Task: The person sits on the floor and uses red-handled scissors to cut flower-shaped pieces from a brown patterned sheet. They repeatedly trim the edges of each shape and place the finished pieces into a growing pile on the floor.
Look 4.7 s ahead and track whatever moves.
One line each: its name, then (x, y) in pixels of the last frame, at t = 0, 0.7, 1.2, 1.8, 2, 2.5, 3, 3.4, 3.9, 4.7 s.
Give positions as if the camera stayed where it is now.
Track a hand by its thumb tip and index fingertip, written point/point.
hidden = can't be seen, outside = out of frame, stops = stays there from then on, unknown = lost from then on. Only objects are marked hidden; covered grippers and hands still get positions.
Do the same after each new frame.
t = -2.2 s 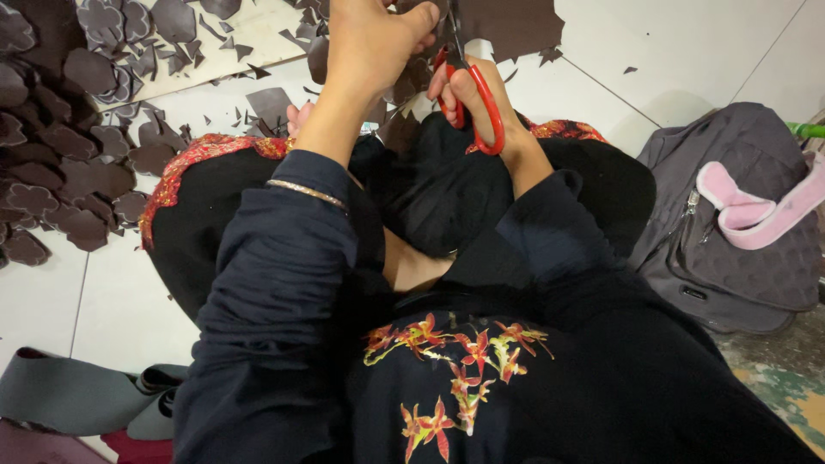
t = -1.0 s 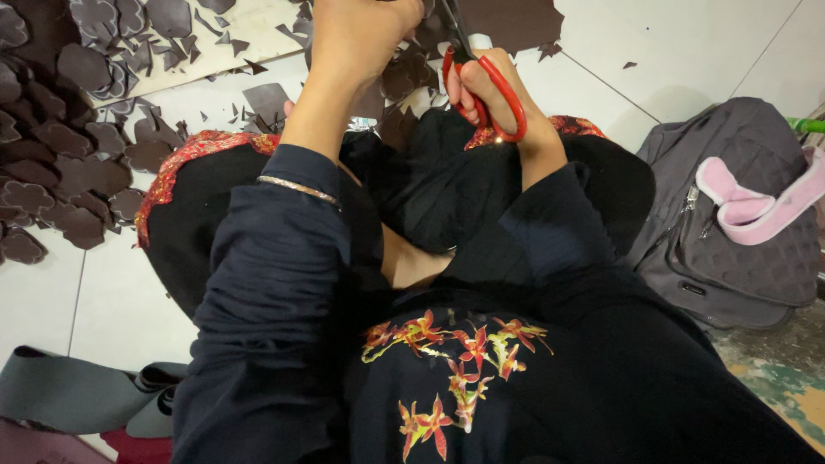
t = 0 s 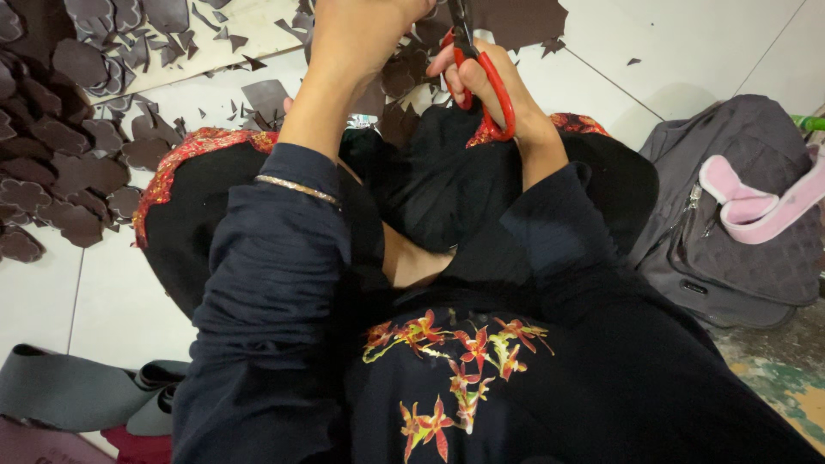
red-handled scissors: (467, 52) (464, 56) (466, 55) (482, 58) (488, 63) (497, 30) (503, 21) (515, 17) (460, 41) (460, 53)
small brown flower cutout: (436, 5) (434, 8) (434, 6) (429, 11) (423, 14) outside (448, 19) (453, 23) outside outside
left hand: outside/(415, 6) outside/(411, 15) outside/(410, 6) outside/(412, 7) (419, 11)/(407, 18) outside (445, 32)/(435, 21) (450, 38)/(442, 37) outside outside
right hand: (461, 58)/(437, 77) (473, 65)/(443, 92) (476, 65)/(454, 97) (484, 71)/(474, 100) (486, 81)/(485, 106) (499, 34)/(463, 60) (460, 45)/(457, 49) (474, 32)/(473, 34) (449, 53)/(426, 77) (478, 74)/(431, 75)

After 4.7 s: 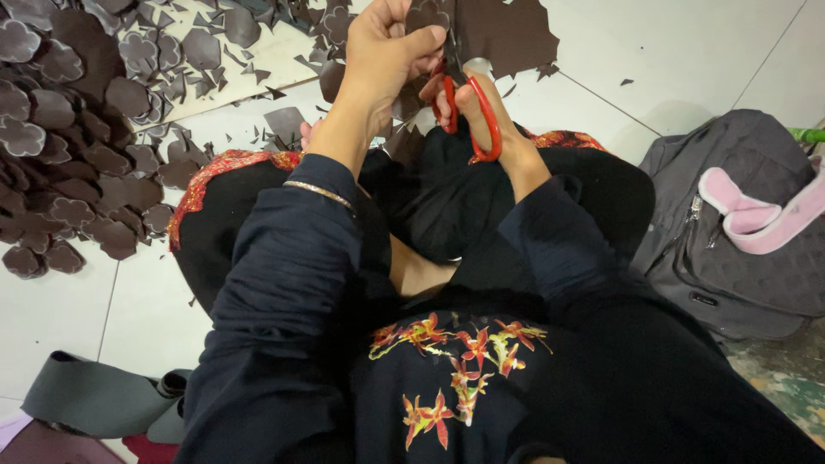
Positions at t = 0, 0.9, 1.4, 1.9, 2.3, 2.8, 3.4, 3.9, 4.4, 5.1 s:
small brown flower cutout: (429, 18) (425, 21) (426, 24) (422, 28) (423, 29) (418, 30) (421, 25) (419, 24) (420, 26) (413, 33)
left hand: (438, 29)/(426, 18) (434, 28)/(429, 21) (436, 30)/(428, 23) (431, 20)/(423, 18) (432, 21)/(422, 15) (425, 18)/(417, 18) (432, 30)/(409, 32) (429, 25)/(413, 32) (427, 15)/(418, 22) (416, 23)/(419, 30)
right hand: (473, 96)/(433, 98) (482, 92)/(434, 112) (488, 93)/(444, 112) (486, 93)/(445, 117) (488, 90)/(444, 115) (491, 69)/(441, 100) (460, 99)/(432, 97) (482, 92)/(450, 108) (478, 92)/(441, 109) (484, 73)/(443, 101)

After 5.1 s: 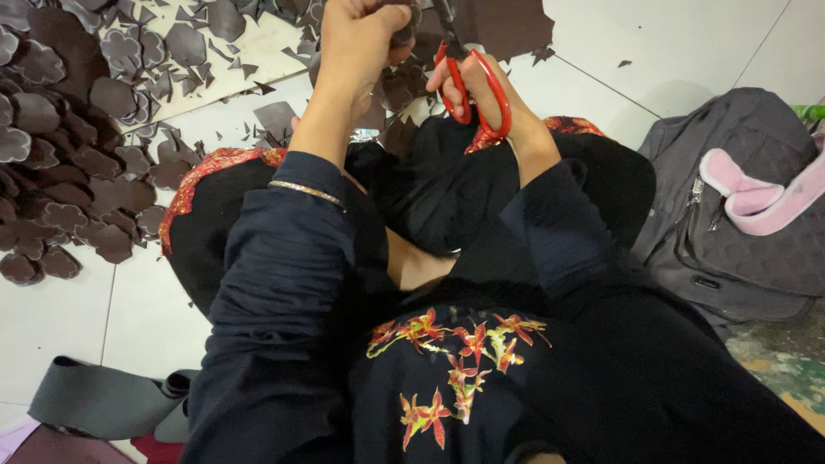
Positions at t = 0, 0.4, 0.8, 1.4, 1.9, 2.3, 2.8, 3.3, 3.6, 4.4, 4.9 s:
red-handled scissors: (458, 54) (451, 61) (492, 25) (495, 21) (487, 20) (490, 27) (522, 9) (522, 10) (512, 12) (519, 16) (456, 38)
brown piece with several flower outlines: (331, 27) (331, 27) (331, 27) (377, 24) (418, 22) (451, 20) (440, 14) (400, 39) (393, 33) outside outside
left hand: (405, 9)/(408, 17) (410, 15)/(382, 25) unknown
right hand: (476, 60)/(436, 90) (455, 69)/(436, 100) (511, 19)/(456, 58) (520, 18)/(458, 56) (488, 20)/(451, 54) (449, 45)/(453, 53) (480, 31)/(490, 28) (486, 27)/(499, 25) (474, 32)/(484, 39) (477, 25)/(469, 41) (437, 60)/(427, 48)

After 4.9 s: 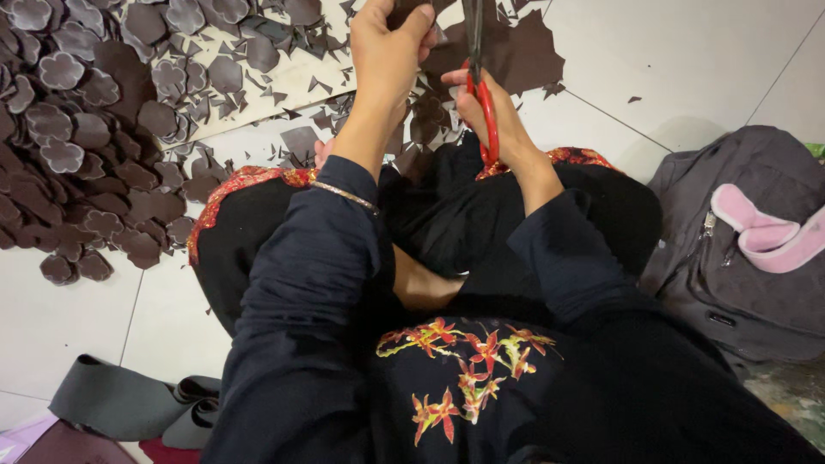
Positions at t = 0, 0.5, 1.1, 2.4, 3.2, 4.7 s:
red-handled scissors: (474, 72) (471, 85) (473, 85) (479, 90) (478, 88) (480, 83)
brown piece with several flower outlines: (419, 13) (439, 27) (438, 29) (441, 38) stops
left hand: (430, 9)/(429, 12) (450, 27)/(442, 31) (451, 22)/(442, 39) (449, 37)/(435, 44) (451, 36)/(436, 47) (452, 38)/(441, 35)
right hand: (456, 91)/(447, 80) (464, 108)/(442, 92) (490, 105)/(452, 107) (494, 107)/(461, 123) (497, 107)/(463, 124) (502, 106)/(451, 104)

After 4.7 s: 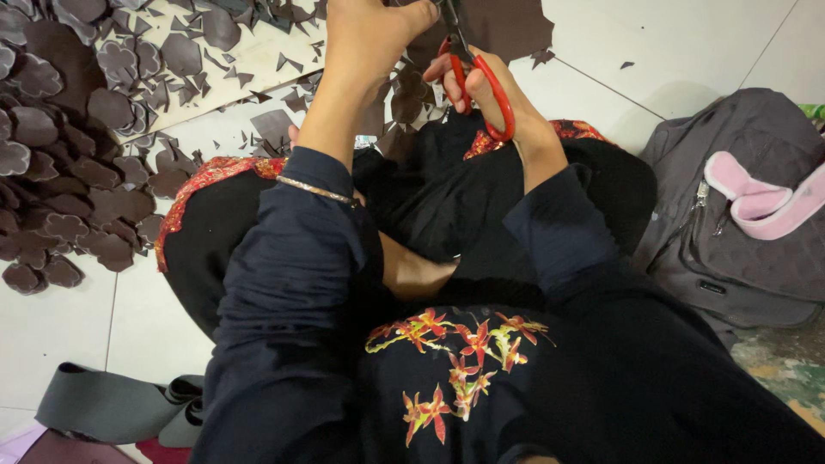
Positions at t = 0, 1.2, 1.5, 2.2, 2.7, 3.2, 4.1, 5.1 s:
left hand: (430, 5)/(418, 1) (424, 11)/(420, 16) (417, 32)/(403, 27) (433, 0)/(424, 10) outside/(415, 1) outside/(407, 3) outside/(421, 15) outside/(409, 7)
right hand: (487, 79)/(434, 79) (478, 73)/(437, 70) (454, 73)/(438, 74) (489, 85)/(439, 80) (492, 81)/(458, 91) (487, 83)/(448, 89) (490, 80)/(449, 90) (502, 75)/(443, 78)

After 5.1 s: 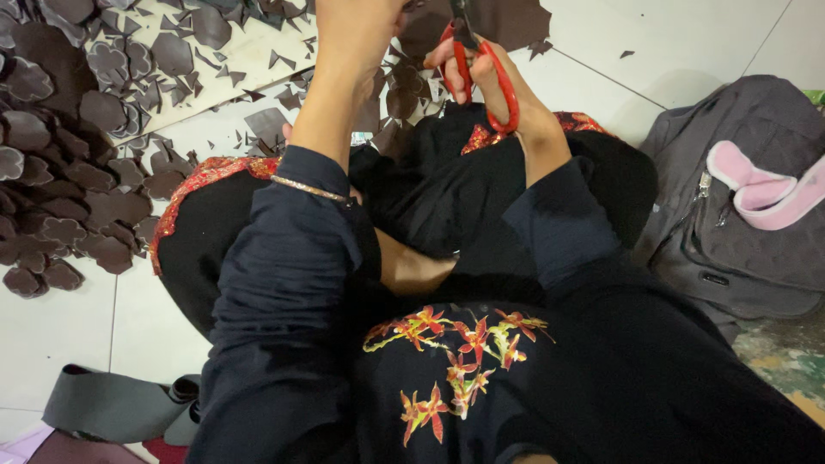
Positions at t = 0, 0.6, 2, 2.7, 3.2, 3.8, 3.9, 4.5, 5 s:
right hand: (494, 67)/(436, 71) (492, 79)/(442, 85) (486, 75)/(448, 94) (481, 53)/(442, 74) (457, 66)/(433, 70) (454, 54)/(436, 72) (457, 53)/(437, 74) (476, 72)/(438, 85) (482, 70)/(447, 91)

